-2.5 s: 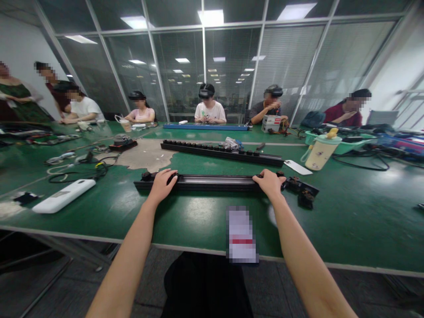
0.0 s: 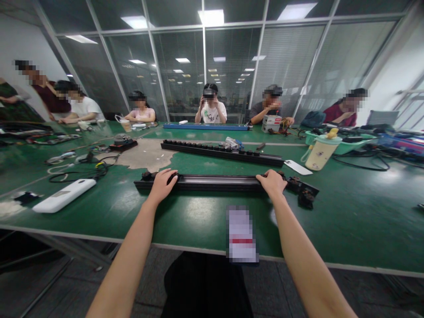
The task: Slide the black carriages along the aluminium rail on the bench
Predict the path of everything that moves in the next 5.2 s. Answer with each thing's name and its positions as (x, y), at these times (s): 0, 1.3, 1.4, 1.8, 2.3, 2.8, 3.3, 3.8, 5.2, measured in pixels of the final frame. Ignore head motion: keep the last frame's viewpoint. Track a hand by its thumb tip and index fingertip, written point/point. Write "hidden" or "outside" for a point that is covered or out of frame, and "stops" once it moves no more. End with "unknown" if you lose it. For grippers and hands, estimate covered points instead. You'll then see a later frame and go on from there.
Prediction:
small black carriage: (266, 174) hidden hidden hidden hidden hidden hidden hidden (279, 174)
right hand: (258, 176)/(264, 177) (262, 176)/(268, 177) (263, 175)/(268, 177) (264, 175)/(269, 177) (265, 176)/(270, 177) (266, 175)/(272, 177) (269, 176)/(274, 177) (270, 175)/(274, 177) (276, 176)/(280, 177)

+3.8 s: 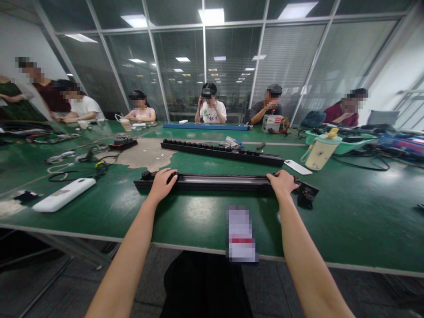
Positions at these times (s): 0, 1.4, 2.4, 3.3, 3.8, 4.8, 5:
right hand: (269, 175)/(273, 176) (275, 176)/(279, 176) (285, 180)/(289, 179) (246, 173)/(251, 183) (242, 178)/(248, 186) stops

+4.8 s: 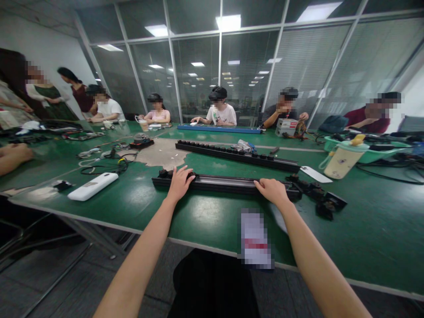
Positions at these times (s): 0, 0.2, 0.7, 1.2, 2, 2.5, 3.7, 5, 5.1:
left hand: (193, 176)/(195, 172) (196, 177)/(194, 170) (201, 183)/(192, 171) (198, 180)/(191, 172) (193, 177)/(192, 172) stops

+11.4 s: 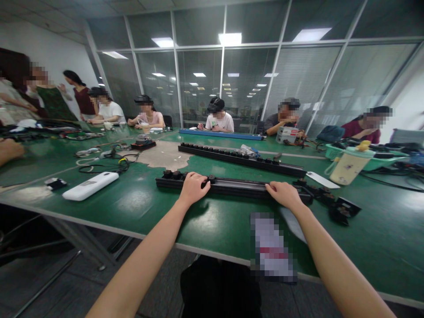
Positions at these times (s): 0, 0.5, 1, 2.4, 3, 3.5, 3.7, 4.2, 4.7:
long black aluminium rail: (231, 189) (231, 189) (231, 189) (231, 188) (232, 188) (237, 190) (238, 192) (241, 192) (243, 192)
small black carriage: (213, 180) (213, 180) (213, 179) (217, 180) (217, 180) (222, 182) (223, 183) (228, 183) (230, 183)
left hand: (209, 182)/(210, 182) (210, 183)/(211, 183) (211, 184)/(211, 183) (214, 187)/(213, 183) (215, 188)/(215, 184) (218, 192)/(219, 184) (220, 193)/(221, 184) (224, 197)/(226, 185) (227, 198)/(227, 184)
right hand: (267, 185)/(272, 194) (267, 185)/(272, 194) (266, 185)/(273, 194) (260, 192)/(273, 193) (262, 193)/(276, 194) (267, 196)/(283, 196) (269, 197)/(286, 197) (273, 198)/(290, 198) (274, 196)/(290, 196)

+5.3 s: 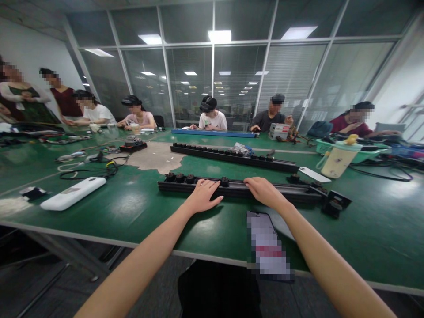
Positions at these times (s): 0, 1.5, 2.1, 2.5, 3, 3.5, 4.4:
small black carriage: (225, 182) (227, 182) (228, 183) (229, 182) (229, 182) (231, 182) (235, 183)
right hand: (248, 185)/(244, 186) (244, 189)/(231, 185) (244, 189)/(232, 186) (244, 189)/(233, 187) (243, 188)/(234, 186) (245, 188)/(235, 187) (246, 188)/(239, 188)

